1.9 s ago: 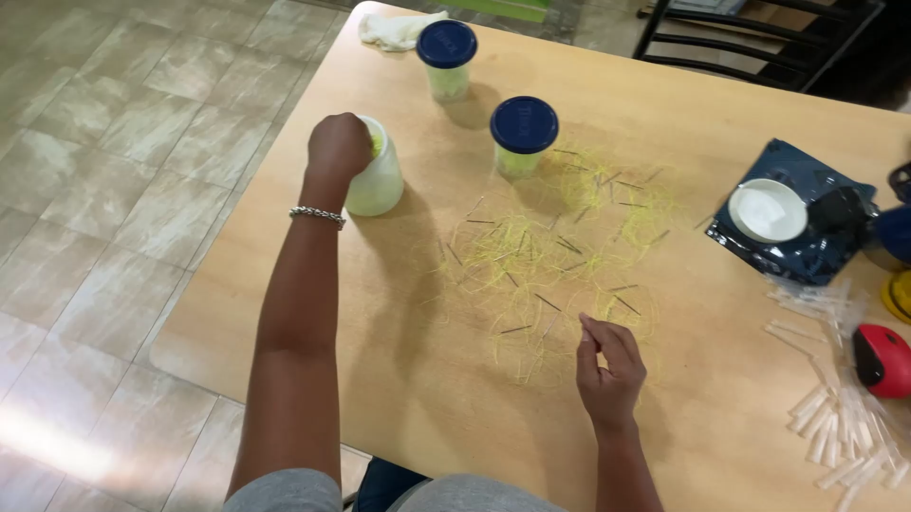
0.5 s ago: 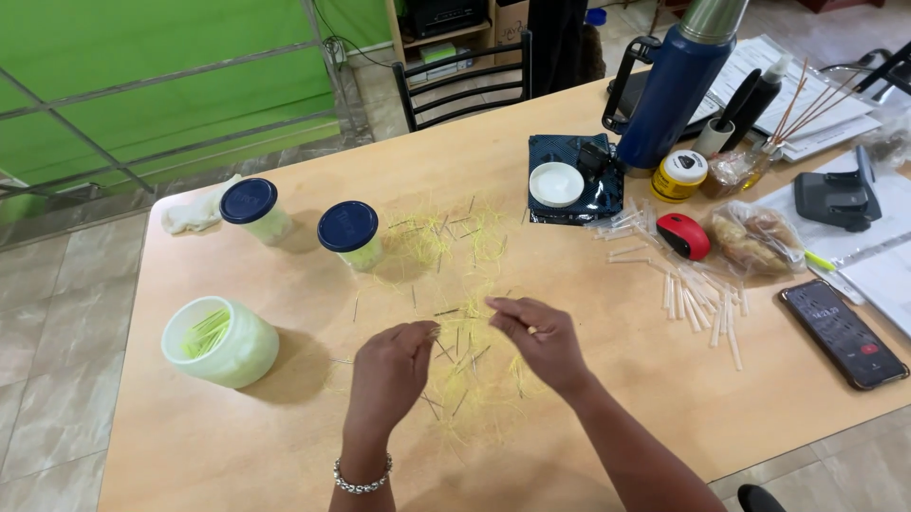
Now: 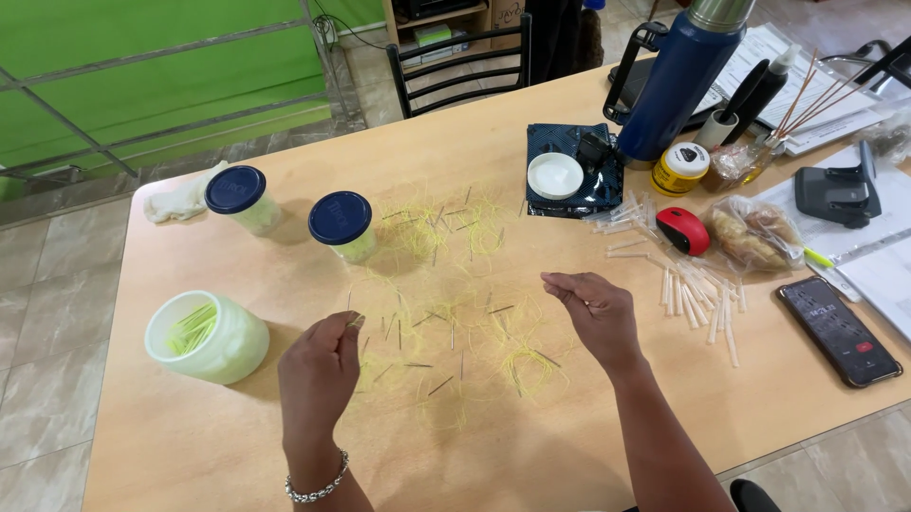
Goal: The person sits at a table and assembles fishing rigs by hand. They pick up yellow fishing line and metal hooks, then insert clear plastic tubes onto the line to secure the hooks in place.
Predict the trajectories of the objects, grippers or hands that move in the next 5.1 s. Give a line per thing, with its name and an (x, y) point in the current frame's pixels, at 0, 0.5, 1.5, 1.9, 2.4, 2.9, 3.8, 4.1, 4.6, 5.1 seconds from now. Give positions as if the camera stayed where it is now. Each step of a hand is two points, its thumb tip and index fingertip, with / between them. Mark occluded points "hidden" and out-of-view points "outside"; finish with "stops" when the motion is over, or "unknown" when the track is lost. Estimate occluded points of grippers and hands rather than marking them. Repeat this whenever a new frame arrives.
yellow fishing line with metal hook: (356, 320) (322, 331) (453, 350) (396, 348) (374, 349) (465, 385) (494, 363) (497, 358) (481, 363) (480, 369)
left hand: (349, 326)/(355, 321) (317, 327)/(319, 324) (444, 358)/(453, 354) (383, 353)/(394, 350) (360, 356)/(369, 350) (471, 387)/(462, 349) (486, 364)/(490, 362) (489, 365)/(493, 358) (476, 370)/(472, 352) (470, 367)/(476, 358)
right hand: (554, 292)/(546, 276) (637, 256)/(636, 245) (541, 301)/(538, 296) (678, 251)/(672, 249) (668, 260)/(661, 254) (478, 400)/(468, 383) (502, 356)/(501, 357) (509, 353)/(503, 354) (489, 366)/(485, 363) (485, 374)/(493, 384)

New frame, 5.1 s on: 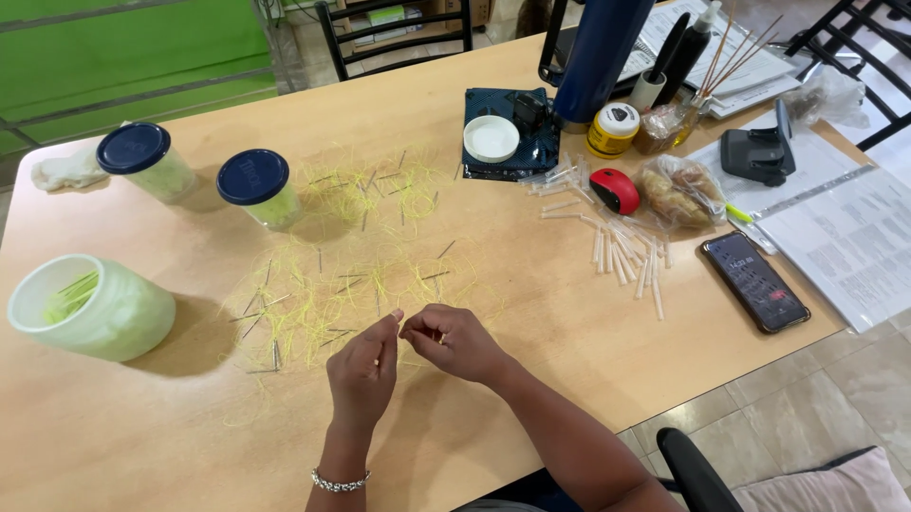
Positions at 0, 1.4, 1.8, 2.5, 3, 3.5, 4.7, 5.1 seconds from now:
yellow fishing line with metal hook: (400, 329) (432, 294) (435, 314) (426, 315) (417, 311) (436, 304) (435, 315) (447, 320)
left hand: (389, 327)/(395, 317) (427, 302)/(425, 285) (433, 325)/(435, 310) (423, 331)/(422, 304) (412, 317)/(395, 292) (423, 321)/(433, 306) (437, 336)/(434, 312) (440, 347)/(446, 322)
right hand: (406, 334)/(416, 345) (456, 293)/(444, 275) (437, 307)/(431, 301) (432, 311)/(423, 302) (424, 314)/(425, 315) (468, 285)/(463, 291) (443, 304)/(431, 304) (448, 301)/(444, 303)

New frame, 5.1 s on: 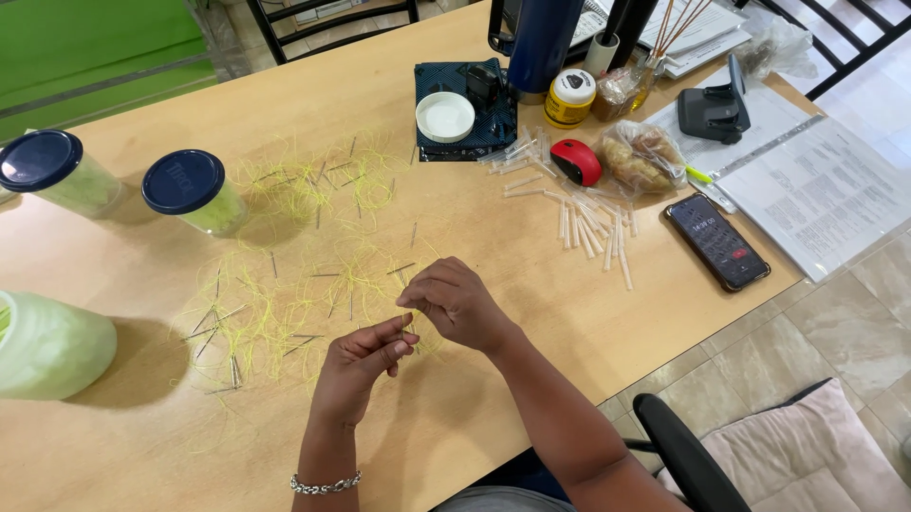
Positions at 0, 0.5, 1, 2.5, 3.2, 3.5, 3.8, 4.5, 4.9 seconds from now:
yellow fishing line with metal hook: (408, 319) (375, 319) (382, 307) (399, 319) (376, 314) (376, 310) (388, 303) (390, 312) (403, 331)
left hand: (405, 346)/(409, 319) (374, 328)/(356, 299) (376, 322)/(374, 303) (396, 348)/(396, 317) (386, 328)/(369, 298) (380, 320)/(370, 306) (376, 326)/(387, 304) (391, 329)/(380, 300) (410, 349)/(408, 318)
right hand: (407, 300)/(403, 303) (381, 325)/(383, 322) (405, 300)/(394, 309) (403, 311)/(390, 306) (386, 319)/(384, 317) (385, 320)/(382, 322) (398, 304)/(396, 310) (400, 300)/(385, 295) (398, 302)/(395, 306)

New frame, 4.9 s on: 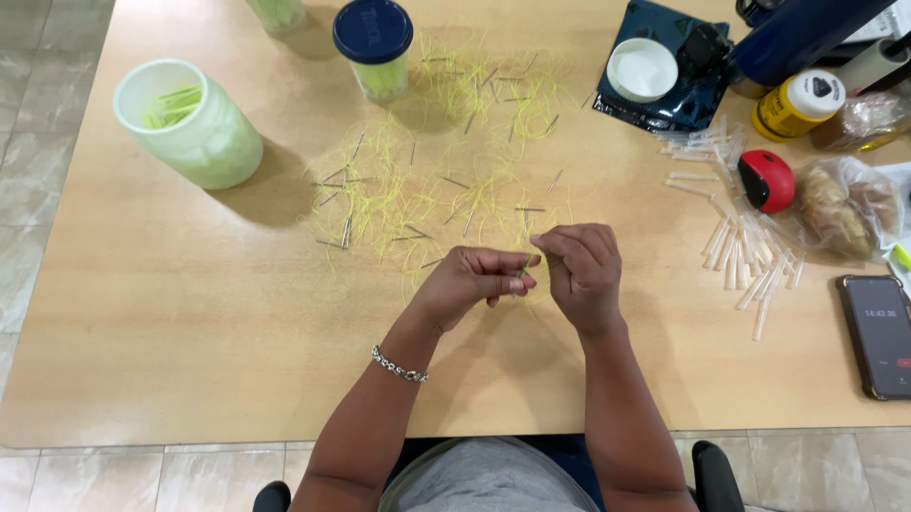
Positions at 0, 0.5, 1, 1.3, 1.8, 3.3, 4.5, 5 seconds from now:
yellow fishing line with metal hook: (527, 267) (505, 236) (524, 235) (526, 237) (529, 267) (526, 251) (637, 209) (744, 201)
left hand: (523, 287)/(531, 257) (508, 251)/(503, 218) (502, 247)/(525, 233) (506, 253)/(525, 234) (520, 282)/(518, 248) (516, 258)/(514, 243) (627, 211)/(616, 193) (686, 176)/(684, 172)
right hand: (541, 238)/(535, 241) (514, 247)/(512, 252) (525, 242)/(526, 247) (532, 239)/(532, 245) (514, 288)/(525, 216) (536, 245)/(538, 248) (649, 206)/(650, 206) (752, 206)/(747, 208)

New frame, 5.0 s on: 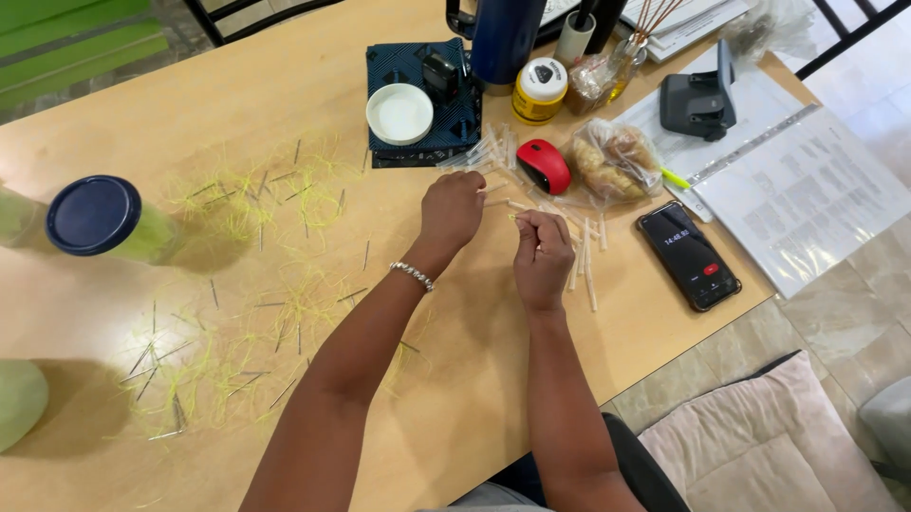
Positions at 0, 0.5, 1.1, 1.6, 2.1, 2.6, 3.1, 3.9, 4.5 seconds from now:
yellow fishing line with metal hook: (515, 216) (512, 217) (478, 242) (350, 347) (349, 393) (337, 402) (332, 395) (333, 410) (341, 400)
clear plastic tube: hidden (470, 169) (371, 328) (369, 383) (329, 399) (336, 402) (328, 398) (331, 410) (339, 401)
left hand: (481, 194)/(479, 189) (469, 191)/(468, 180) (358, 338)/(362, 328) (366, 393)/(366, 373) (329, 408)/(325, 389) (337, 410)/(335, 390) (332, 401)/(332, 384) (338, 408)/(340, 399) (342, 403)/(339, 392)
right hand: (524, 217)/(521, 220) (521, 215)/(519, 220) (485, 239)/(482, 246) (356, 342)/(354, 347) (359, 387)/(357, 390) (348, 397)/(346, 399) (336, 391)/(335, 395) (334, 414)/(323, 401) (342, 402)/(339, 399)

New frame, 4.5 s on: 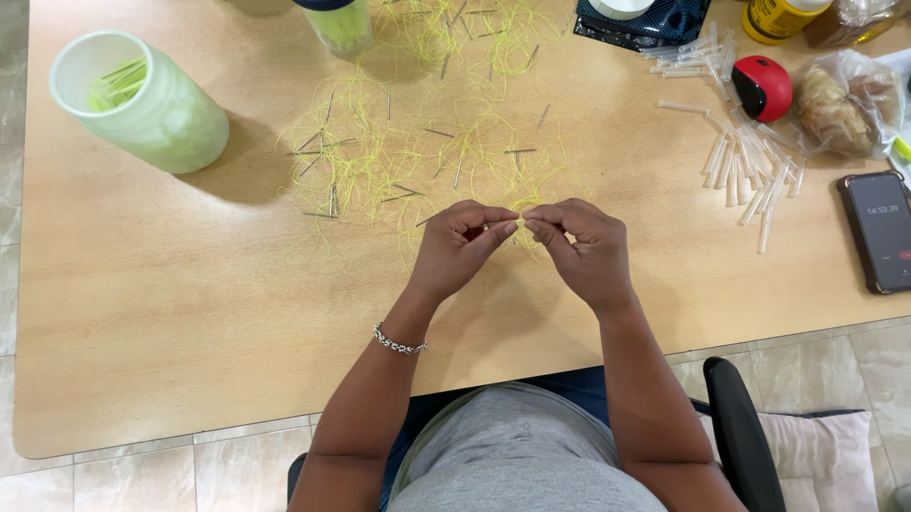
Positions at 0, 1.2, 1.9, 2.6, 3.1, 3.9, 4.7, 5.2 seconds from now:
yellow fishing line with metal hook: (520, 220) (511, 222) (485, 198) hidden hidden hidden hidden hidden
clear plastic tube: (517, 220) (508, 222) (484, 198) hidden hidden hidden hidden hidden
tangle of yellow lines and hooks: (407, 165) (407, 165) (407, 165) (407, 165) (407, 165) (486, 188) (543, 184) (552, 171)
left hand: (513, 227)/(512, 216) (507, 221)/(517, 219) (475, 203)/(482, 194) (125, 56)/(120, 53) (361, 177)/(337, 140) (392, 159)/(395, 153) (336, 149)/(306, 134) (510, 219)/(491, 183)
right hand: (527, 219)/(525, 215) (517, 214)/(518, 216) (529, 200)/(522, 192) (519, 194)/(506, 188) (512, 198)/(501, 191) (524, 183)/(521, 182) (616, 143)/(612, 144) (524, 179)/(520, 182)

